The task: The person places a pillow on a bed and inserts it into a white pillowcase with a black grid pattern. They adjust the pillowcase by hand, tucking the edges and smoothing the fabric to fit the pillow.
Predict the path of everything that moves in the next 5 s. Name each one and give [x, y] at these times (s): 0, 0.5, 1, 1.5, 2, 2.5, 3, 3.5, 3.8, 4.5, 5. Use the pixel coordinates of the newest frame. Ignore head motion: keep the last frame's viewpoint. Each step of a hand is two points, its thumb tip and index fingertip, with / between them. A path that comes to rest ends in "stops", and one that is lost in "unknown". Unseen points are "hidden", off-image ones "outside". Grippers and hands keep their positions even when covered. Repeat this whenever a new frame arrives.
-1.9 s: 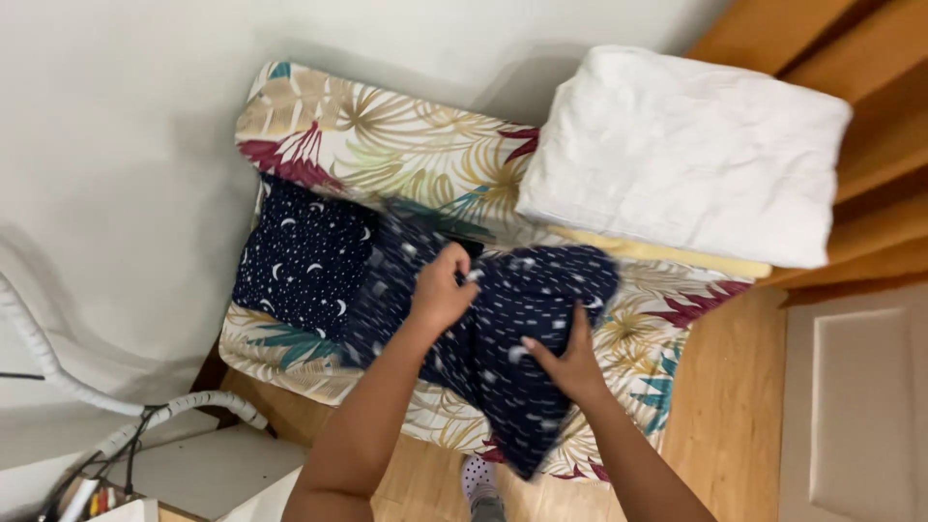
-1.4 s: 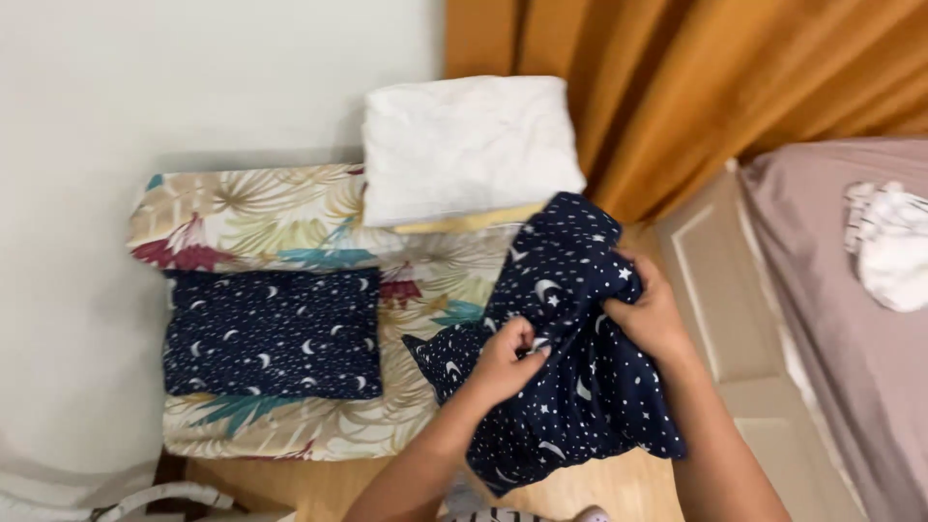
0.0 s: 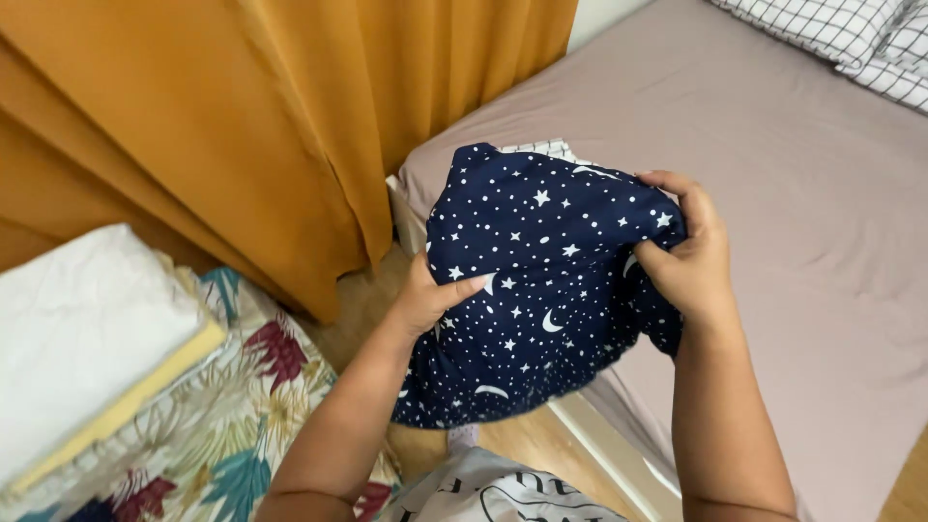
navy pillow with moon and star print: [536, 283] outside outside [623, 146] [623, 151] [619, 132] [611, 140] [630, 99] [632, 126] [656, 64] [656, 64]
white pillowcase with black grid: [539, 148] [539, 148] [539, 148] [539, 148] [539, 148] [507, 150] [513, 140] [549, 59] [555, 29] [563, 54] [628, 61]
left hand: [483, 277]/[478, 235] [576, 179]/[568, 123] [517, 194]/[484, 181] [515, 228]/[490, 218] [526, 221]/[503, 214] [479, 202]/[475, 196] [496, 182]/[493, 179] [536, 76]/[533, 64] [534, 15]/[528, 5] outside [468, 62]/[459, 44]
right hand: [642, 239]/[643, 179] [766, 53]/[790, 13] [612, 75]/[612, 53] [595, 239]/[621, 202] [597, 217]/[622, 212] [550, 217]/[566, 181] [579, 208]/[581, 187] [646, 151]/[657, 133] [613, 190]/[620, 167] [581, 116]/[577, 111] [724, 25]/[740, 14]

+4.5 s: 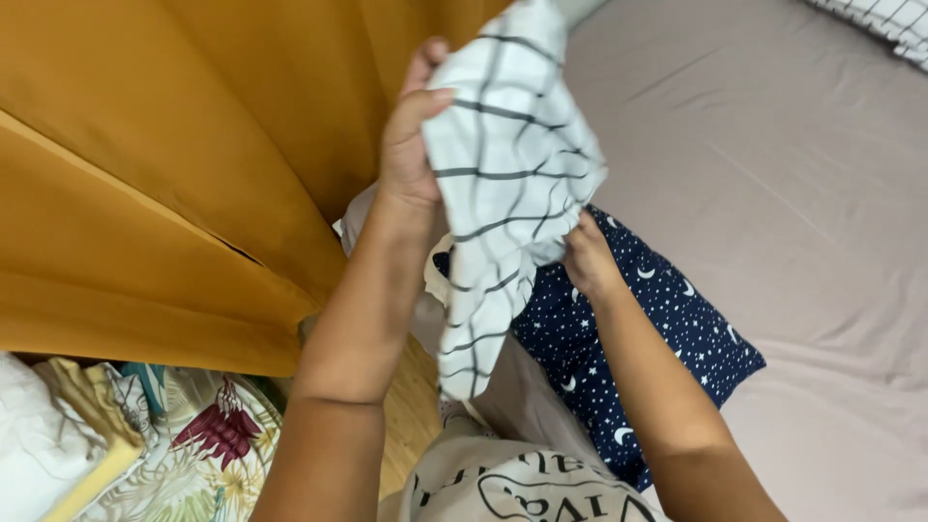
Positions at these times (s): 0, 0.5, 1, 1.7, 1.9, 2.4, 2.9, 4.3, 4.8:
white pillowcase with black grid: [508, 181] [609, 198] [531, 275] [513, 258] [527, 260] [534, 252] [549, 247] [618, 176] [556, 280]
left hand: [447, 100]/[444, 60] [379, 165]/[365, 138] [515, 315]/[512, 301] [563, 295]/[568, 270] [550, 258]/[555, 254] [510, 236]/[525, 238] [471, 219]/[480, 214] [395, 171]/[412, 153] [382, 286]/[391, 283]
right hand: [556, 219]/[555, 199] [787, 134]/[819, 119] [566, 337]/[595, 301] [569, 293]/[570, 279] [592, 278]/[594, 244] [583, 256]/[570, 262] [631, 253]/[631, 250] [824, 291]/[817, 252] [711, 351]/[686, 338]

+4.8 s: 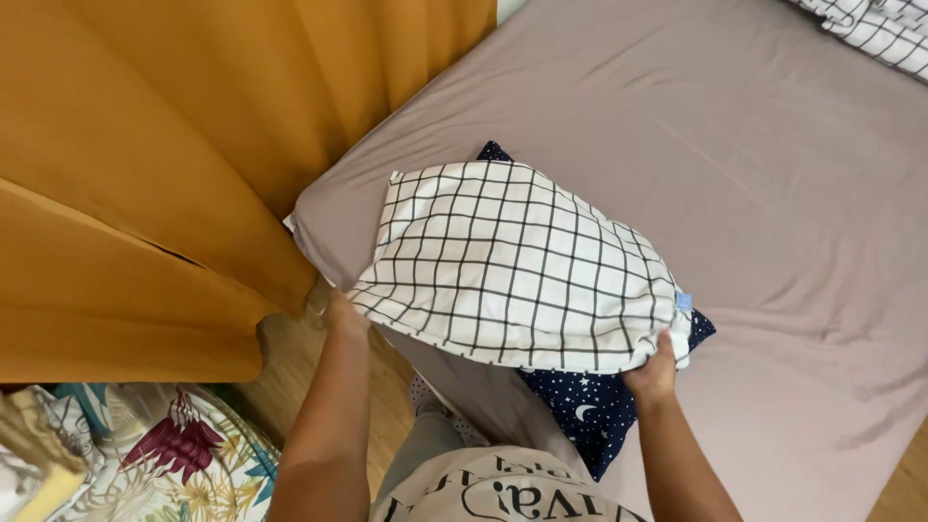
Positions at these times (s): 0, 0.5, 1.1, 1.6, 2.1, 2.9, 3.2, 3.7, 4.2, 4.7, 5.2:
white pillowcase with black grid: [515, 268] [478, 244] [467, 255] [454, 253] [494, 274] [479, 281] [521, 261] [535, 271] [485, 265] [498, 259] [474, 235]
left hand: [336, 283]/[347, 280] [539, 264]/[529, 259] [487, 273]/[479, 274] [512, 262]/[505, 254] [412, 211]/[421, 213] [486, 271]/[471, 242] [412, 270]/[415, 253] [424, 239]/[428, 228] [351, 209]/[365, 207] [378, 276]/[386, 265] [341, 224]/[354, 213]
right hand: [665, 330]/[642, 319] [495, 331]/[496, 312] [576, 253]/[562, 247] [529, 257]/[520, 251] [663, 272]/[644, 258] [555, 218]/[549, 209] [679, 216]/[679, 205] [700, 265]/[683, 251] [612, 291]/[606, 272] [633, 200]/[613, 193] [611, 212]/[596, 203]

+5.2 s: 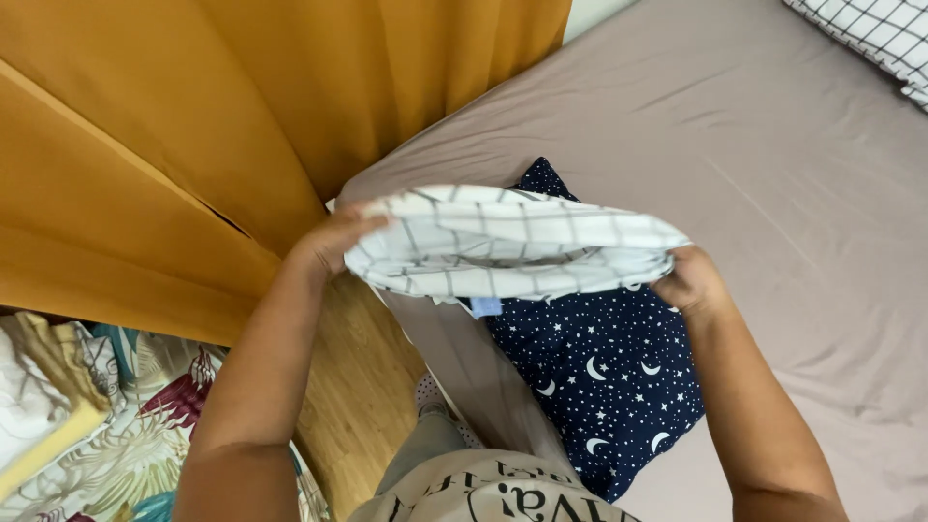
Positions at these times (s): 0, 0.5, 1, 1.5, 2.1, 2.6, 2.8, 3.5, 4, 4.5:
white pillowcase with black grid: [515, 244] [509, 271] [560, 268] [518, 260] [518, 273] [546, 273] [514, 266] [527, 258] [559, 251] [514, 241]
left hand: [389, 215]/[401, 206] [382, 224]/[396, 223] [428, 299]/[439, 278] [388, 214]/[403, 204] [396, 229]/[409, 220] [419, 266]/[427, 250] [390, 232]/[399, 215] [399, 227]/[410, 222] [431, 250]/[425, 230] [395, 214]/[393, 191]
right hand: [654, 240]/[639, 230] [616, 308]/[619, 290] [697, 238]/[673, 229] [635, 270]/[623, 262] [636, 324]/[626, 295] [680, 265]/[664, 241] [632, 313]/[630, 288] [639, 289]/[646, 258] [682, 227]/[662, 219] [631, 246]/[624, 234]

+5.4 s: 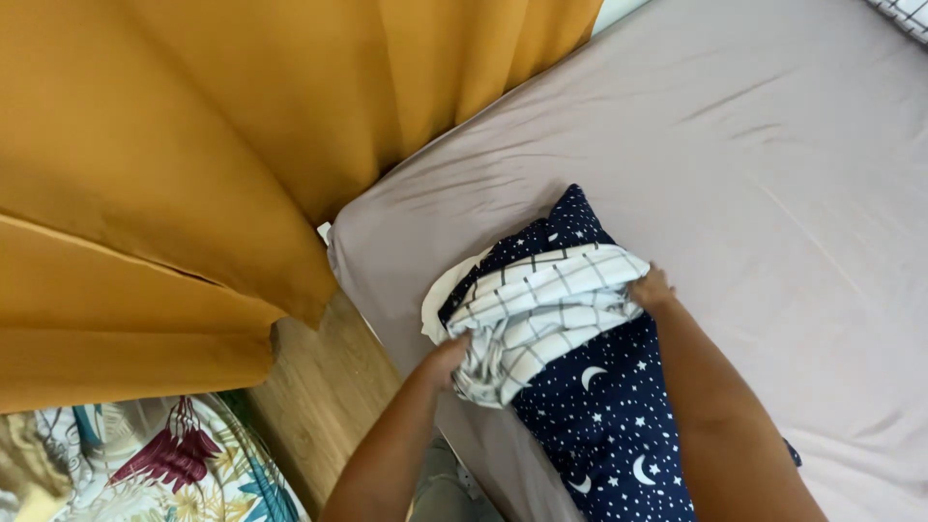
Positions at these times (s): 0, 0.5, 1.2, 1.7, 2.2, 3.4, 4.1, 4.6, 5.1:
navy pillow with moon and star print: [602, 384] [608, 392] [591, 399] [562, 452] [565, 450] [551, 431] [520, 418] [530, 454] [549, 425]
white pillowcase with black grid: [539, 312] [545, 300] [573, 312] [575, 309] [492, 339] [443, 166] [618, 284] [627, 322] [594, 282]
left hand: [471, 329]/[486, 344] [498, 315]/[492, 301] [481, 306]/[444, 210] [466, 322]/[472, 300] [446, 361]/[450, 339] [376, 53]/[377, 41] [604, 335]/[624, 269] [567, 351]/[605, 360] [491, 354]/[466, 267]
right hand: [622, 271]/[629, 261] [617, 271]/[612, 265] [693, 331]/[684, 309] [726, 262]/[694, 226] [566, 248]/[574, 239] [663, 435]/[630, 422] [565, 345]/[559, 319] [646, 290]/[628, 271] [705, 291]/[702, 260]

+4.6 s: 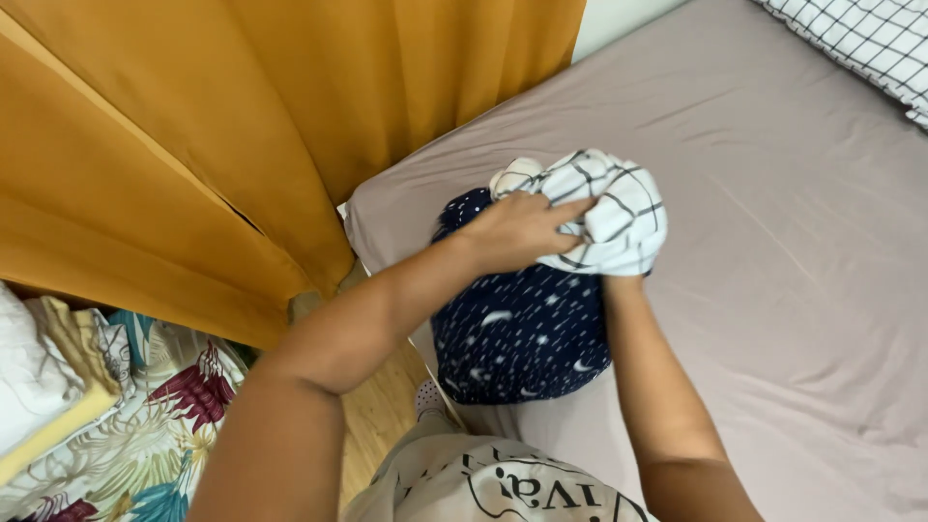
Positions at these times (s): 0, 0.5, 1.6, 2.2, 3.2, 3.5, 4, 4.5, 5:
navy pillow with moon and star print: [522, 319] [538, 308] [526, 309] [524, 309] [506, 310] [504, 310] [485, 302] [558, 286] [569, 305]
white pillowcase with black grid: [602, 213] [578, 201] [527, 208] [494, 200] [488, 216] [488, 212] [481, 202] [494, 141] [513, 155]
left hand: [555, 242]/[585, 247] [492, 266]/[474, 186] [455, 271]/[415, 246] [518, 239]/[536, 209] [479, 234]/[485, 227] [483, 241]/[497, 230] [484, 248]/[486, 215] [458, 226]/[461, 199] [536, 233]/[513, 189]
right hand: [618, 191]/[604, 182] [668, 205]/[667, 188] [620, 212]/[625, 210] [596, 268]/[593, 246] [585, 269]/[586, 240] [567, 241]/[597, 217] [528, 277]/[546, 249] [576, 203]/[578, 168] [561, 240]/[571, 198]

